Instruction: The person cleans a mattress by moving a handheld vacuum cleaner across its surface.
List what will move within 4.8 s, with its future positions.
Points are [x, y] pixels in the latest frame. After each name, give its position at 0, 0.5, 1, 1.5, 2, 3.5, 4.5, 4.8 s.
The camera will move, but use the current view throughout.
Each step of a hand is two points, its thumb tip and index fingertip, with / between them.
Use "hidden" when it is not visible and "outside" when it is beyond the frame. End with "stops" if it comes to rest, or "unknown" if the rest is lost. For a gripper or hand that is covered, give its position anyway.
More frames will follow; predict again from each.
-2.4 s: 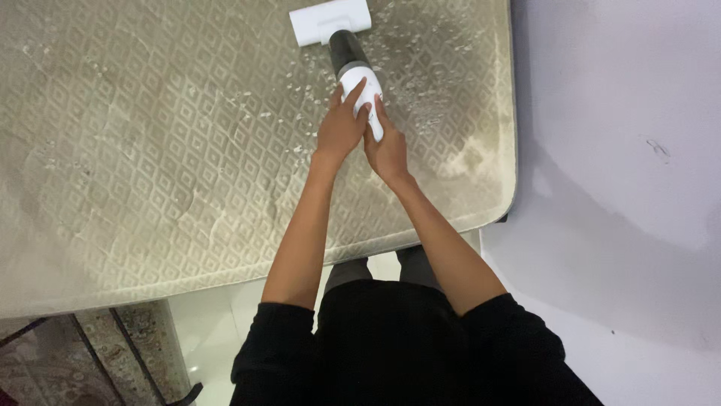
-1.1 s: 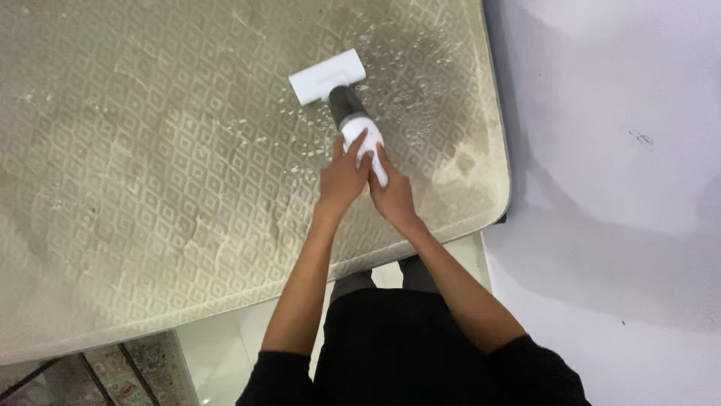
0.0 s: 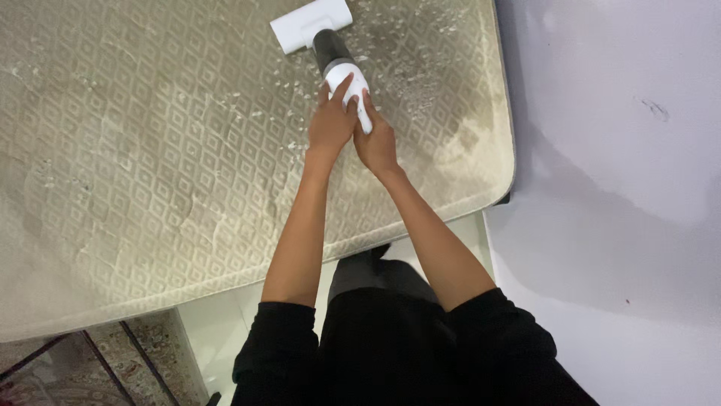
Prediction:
white handheld vacuum cleaner: [335, 58] [348, 133] [341, 151] [320, 123] [304, 94] [273, 87] [294, 105] [294, 110]
left hand: [356, 99]/[350, 73] [364, 169]/[359, 144] [357, 186]/[353, 160] [338, 166]/[336, 139] [325, 138]/[325, 113] [282, 131]/[283, 108] [309, 145]/[308, 121] [307, 152]/[307, 128]
right hand: [356, 119]/[366, 89] [363, 186]/[374, 159] [355, 202]/[367, 177] [338, 178]/[351, 153] [327, 152]/[339, 128] [281, 149]/[297, 120] [306, 165]/[324, 138] [304, 172]/[323, 144]

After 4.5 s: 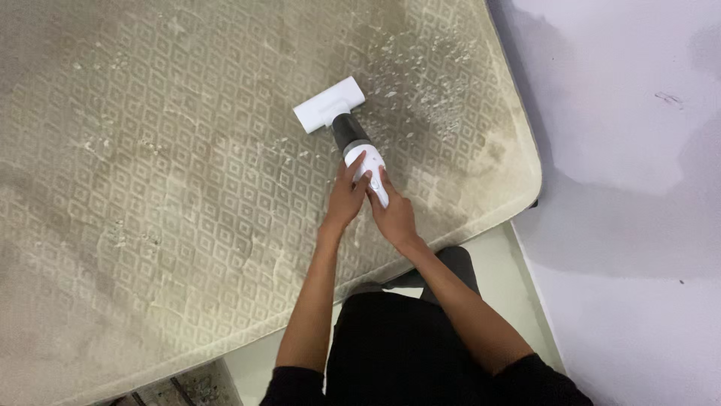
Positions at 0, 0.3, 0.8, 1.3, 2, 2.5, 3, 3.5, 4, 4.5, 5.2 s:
white handheld vacuum cleaner: [353, 139] [354, 143] [349, 128] [353, 135] [344, 115] [350, 121] [343, 102] [363, 125] [357, 107] [366, 119] [377, 132]
left hand: [368, 173]/[365, 152] [368, 179]/[364, 158] [364, 160]/[359, 140] [368, 167]/[363, 147] [360, 148]/[355, 128] [361, 155]/[357, 134] [355, 135]/[351, 114] [374, 158]/[371, 139] [368, 137]/[364, 118] [377, 151]/[373, 130] [387, 164]/[384, 143]
right hand: [370, 191]/[382, 164] [370, 196]/[382, 170] [364, 179]/[376, 152] [369, 186]/[380, 158] [362, 165]/[373, 139] [363, 173]/[374, 145] [357, 154]/[370, 130] [375, 179]/[388, 154] [369, 157]/[382, 132] [379, 171]/[392, 147] [387, 182]/[401, 159]

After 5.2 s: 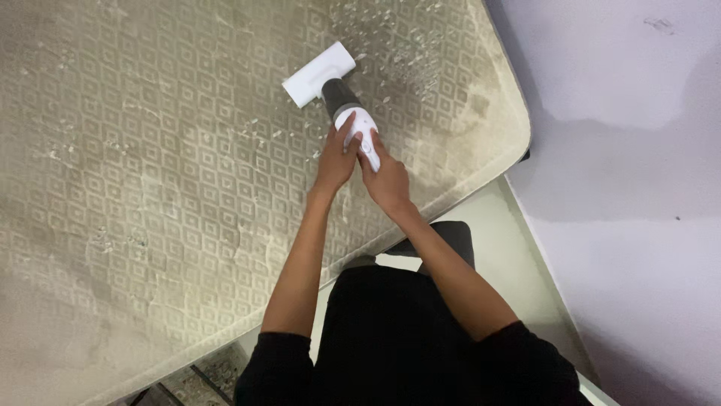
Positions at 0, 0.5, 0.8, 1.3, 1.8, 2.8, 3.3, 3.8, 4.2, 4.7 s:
white handheld vacuum cleaner: [342, 103] [340, 103] [348, 117] [346, 90] [359, 118] [360, 113] [352, 148] [328, 117] [328, 114] [332, 146]
left hand: [358, 135]/[353, 113] [357, 136]/[352, 114] [364, 148]/[361, 127] [363, 116]/[360, 95] [375, 148]/[372, 127] [381, 144]/[376, 122] [369, 188]/[358, 162] [346, 157]/[334, 133] [347, 152]/[334, 125] [353, 191]/[338, 165]
right hand: [360, 155]/[372, 128] [358, 157]/[371, 127] [367, 171]/[379, 144] [363, 136]/[377, 114] [378, 168]/[391, 145] [381, 163]/[394, 140] [373, 204]/[380, 172] [352, 173]/[356, 142] [352, 167]/[357, 135] [355, 205]/[359, 172]

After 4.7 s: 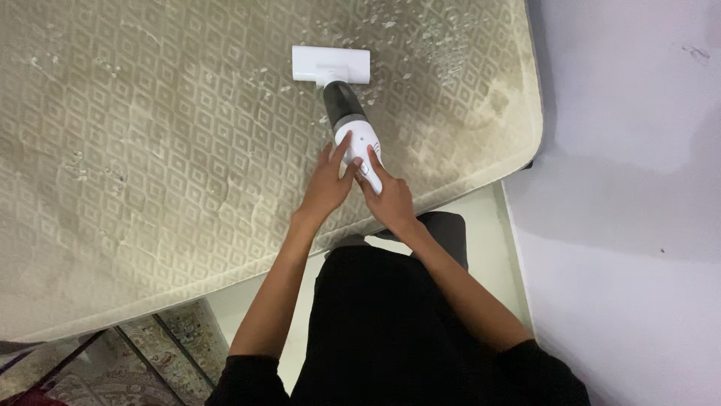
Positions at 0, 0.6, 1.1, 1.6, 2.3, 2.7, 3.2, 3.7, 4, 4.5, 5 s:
white handheld vacuum cleaner: [346, 111] [323, 41] [333, 109] [318, 34] [376, 107] [376, 55] [387, 74] [404, 108] [407, 91] [414, 19] [427, 32]
left hand: [359, 162]/[348, 132] [349, 81]/[326, 52] [359, 162]/[336, 130] [339, 84]/[319, 54] [393, 159]/[375, 125] [390, 105]/[373, 70] [400, 123]/[384, 88] [417, 153]/[400, 118] [424, 139]/[404, 106] [435, 68]/[406, 39] [443, 82]/[415, 54]
right hand: [359, 178]/[369, 143] [346, 98]/[351, 62] [357, 175]/[362, 144] [334, 95]/[342, 65] [389, 170]/[400, 139] [386, 116]/[397, 88] [397, 138]/[409, 111] [414, 165]/[426, 138] [421, 153]/[431, 124] [445, 76]/[446, 46] [461, 86]/[462, 57]

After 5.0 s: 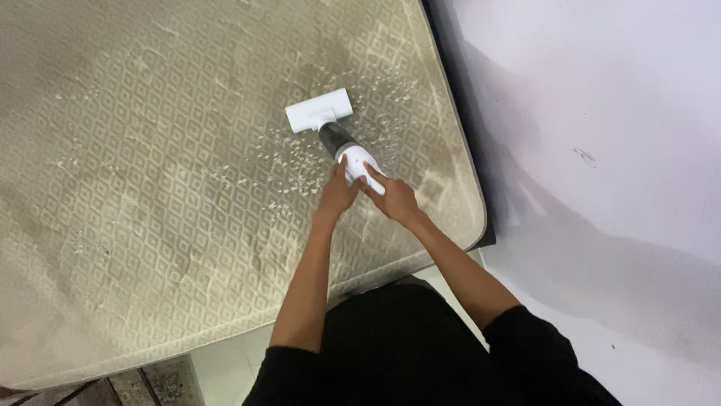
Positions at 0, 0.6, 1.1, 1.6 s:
white handheld vacuum cleaner: [338, 142] [341, 154] [326, 125] [325, 133]
left hand: [362, 178]/[340, 155] [365, 188]/[344, 165] [349, 158]/[329, 136] [348, 164]/[327, 140]
right hand: [361, 186]/[363, 163] [362, 199]/[366, 175] [345, 168]/[347, 143] [344, 176]/[345, 150]

